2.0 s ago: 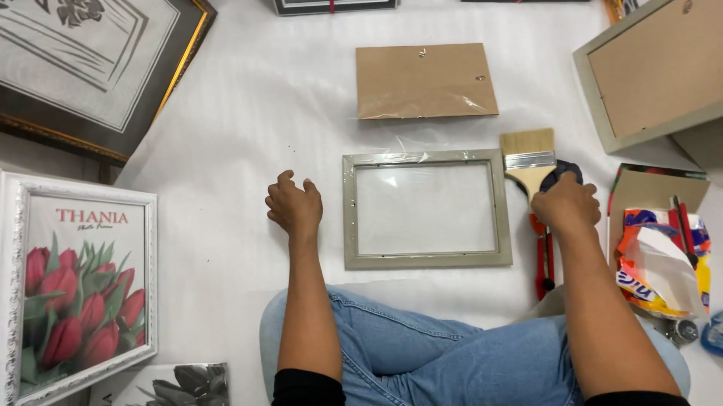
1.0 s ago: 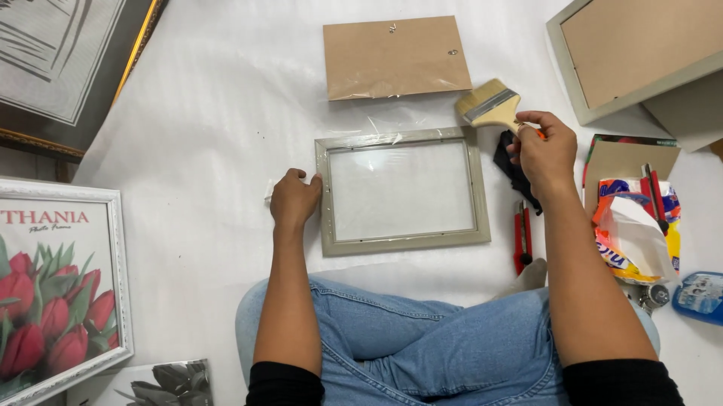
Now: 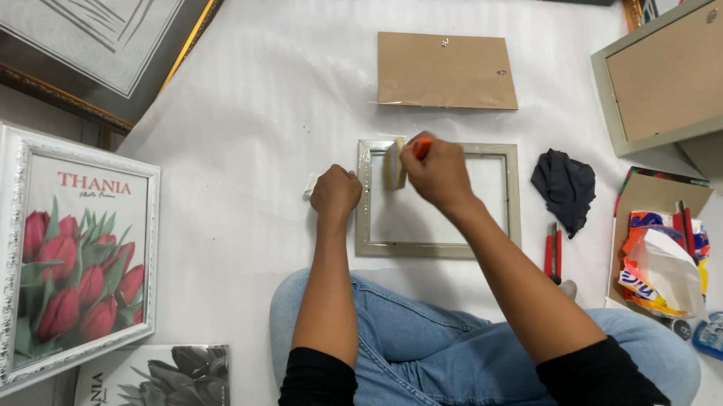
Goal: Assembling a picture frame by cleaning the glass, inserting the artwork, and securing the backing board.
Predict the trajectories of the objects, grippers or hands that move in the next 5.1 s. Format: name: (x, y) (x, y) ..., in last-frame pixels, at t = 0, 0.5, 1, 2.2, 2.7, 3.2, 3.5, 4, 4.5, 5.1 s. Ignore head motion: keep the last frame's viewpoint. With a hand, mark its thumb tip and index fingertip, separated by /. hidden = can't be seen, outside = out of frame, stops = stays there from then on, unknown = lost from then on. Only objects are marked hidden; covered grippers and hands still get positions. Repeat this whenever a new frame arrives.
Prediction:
wide paintbrush with orange-tipped handle: (400, 159) (386, 190) (513, 216) (501, 207) (449, 203) (526, 170) (447, 184) (402, 174) (528, 175) (511, 235)
left hand: (350, 176)/(346, 181) (348, 177)/(347, 182) (359, 179)/(349, 181) (363, 180)/(347, 180) (369, 184)/(352, 183) (370, 185)/(353, 186) (372, 185)/(354, 177) (359, 188)/(356, 177) stops
right hand: (403, 154)/(411, 156) (401, 185)/(401, 184) (521, 196)/(521, 196) (498, 202)/(489, 196) (451, 206)/(444, 195) (541, 169)/(537, 168) (466, 186)/(463, 179) (428, 162)/(427, 159) (563, 167)/(555, 166) (520, 231)/(522, 229)

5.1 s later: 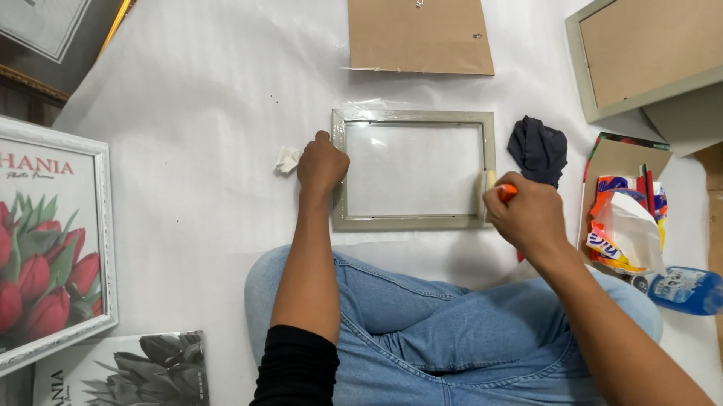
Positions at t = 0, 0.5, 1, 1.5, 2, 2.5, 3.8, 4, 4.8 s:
wide paintbrush with orange-tipped handle: (491, 193) (372, 182) (473, 144) (484, 168) (537, 151) (530, 160) stops
dark cleaning cloth: (538, 150) (538, 150) (538, 150) (538, 150) (538, 150) (538, 150) (454, 163) (455, 167) (382, 199)
left hand: (331, 158)/(327, 142) (329, 157)/(326, 142) (331, 155)/(328, 141) (335, 150)/(329, 141) (345, 146)/(327, 140) (346, 145)/(326, 140) (453, 166)/(451, 155) (457, 177)/(455, 161) (341, 170)/(328, 158)
right hand: (498, 193)/(500, 191) (374, 169)/(382, 175) (497, 131)/(493, 138) (505, 163)/(502, 154) (539, 215)/(530, 183) (568, 162)/(581, 159) (475, 152)/(480, 144) (459, 155)/(457, 143) (387, 207)/(376, 192)

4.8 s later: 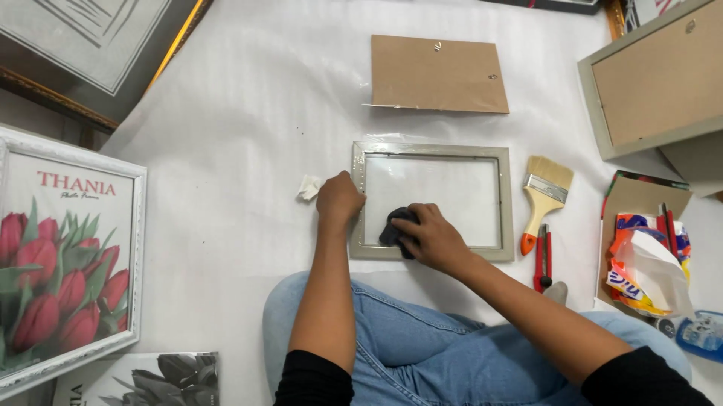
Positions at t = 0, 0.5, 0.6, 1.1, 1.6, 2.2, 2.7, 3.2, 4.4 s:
dark cleaning cloth: (400, 229) (376, 173) (380, 193) (391, 178) (456, 193) (484, 189) (373, 181) (434, 214) (432, 203)
right hand: (405, 238)/(395, 222) (378, 174)/(374, 166) (381, 197)/(376, 187) (394, 179)/(390, 168) (462, 186)/(462, 177) (491, 178)/(493, 173) (376, 189)/(372, 172) (436, 217)/(437, 198) (440, 200)/(442, 189)

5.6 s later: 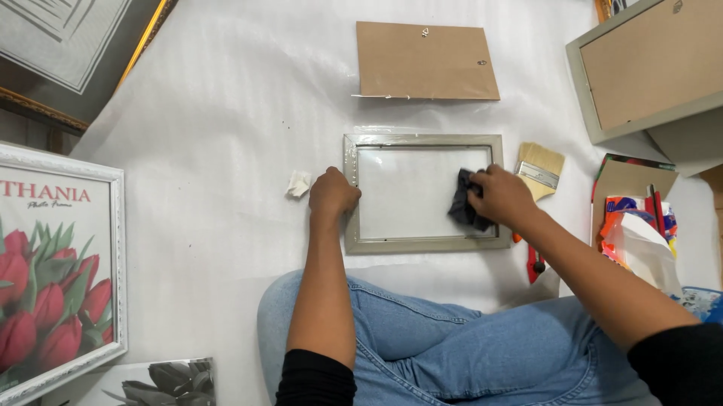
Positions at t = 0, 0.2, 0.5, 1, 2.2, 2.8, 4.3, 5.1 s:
wide paintbrush with orange-tipped handle: (538, 182) (538, 182) (538, 182) (538, 182) (537, 182) (572, 153) (465, 165) (491, 168)
dark cleaning cloth: (468, 200) (474, 214) (374, 208) (440, 172) (588, 220) stops
crumpled white tissue: (298, 184) (298, 184) (298, 184) (298, 184) hidden hidden hidden (350, 155)
left hand: (353, 195)/(339, 186) (351, 195)/(339, 186) (351, 195)/(338, 185) (351, 194)/(336, 184) (325, 171)/(316, 170) (321, 171)/(291, 163) (356, 159)/(335, 148) (351, 158)/(335, 151)
right hand: (474, 194)/(472, 181) (479, 204)/(479, 194) (375, 220)/(370, 202) (444, 165)/(445, 152) (518, 210)/(539, 197) (566, 165)/(550, 169) (460, 172)/(465, 173) (496, 163)/(496, 170)

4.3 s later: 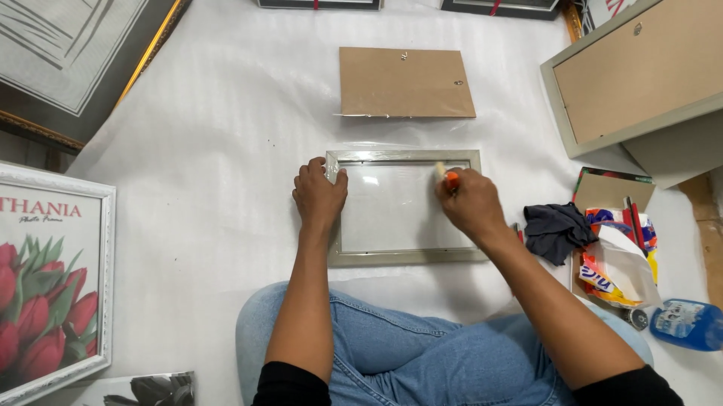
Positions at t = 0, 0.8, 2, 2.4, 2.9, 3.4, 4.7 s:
wide paintbrush with orange-tipped handle: (444, 177) (467, 179) (456, 171) (417, 189) (422, 189) (410, 191) (366, 177)
left hand: (343, 173)/(323, 163) (338, 172)/(323, 166) (342, 172)/(326, 166) (336, 173)/(325, 168) (337, 176)/(327, 171) (336, 177)/(327, 171) (325, 174)/(320, 166)
right hand: (441, 184)/(447, 184) (474, 174)/(475, 181) (458, 174)/(462, 173) (426, 191)/(423, 188) (434, 189)/(431, 189) (419, 195)/(416, 186) (374, 174)/(375, 171)

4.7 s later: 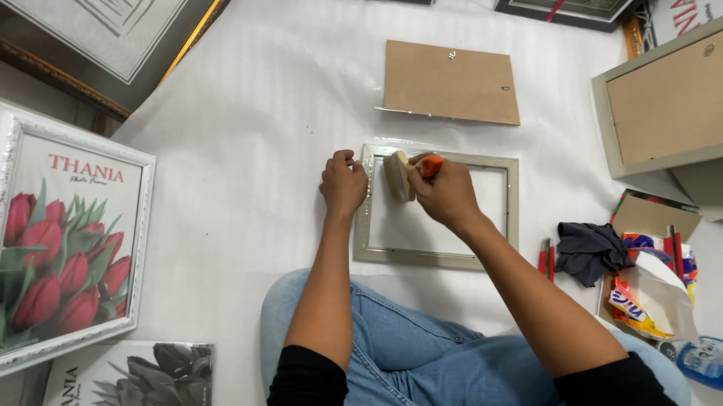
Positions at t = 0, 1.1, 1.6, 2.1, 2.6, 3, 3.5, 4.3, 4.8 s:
wide paintbrush with orange-tipped handle: (403, 174) (429, 224) (493, 222) (520, 218) (528, 189) (485, 190) (390, 183) (489, 212) (520, 196)
right hand: (411, 172)/(411, 169) (445, 227)/(441, 218) (512, 215)/(506, 212) (531, 205)/(535, 218) (539, 184)/(539, 188) (484, 198)/(488, 199) (392, 181)/(397, 179) (506, 214)/(502, 208) (530, 194)/(527, 193)

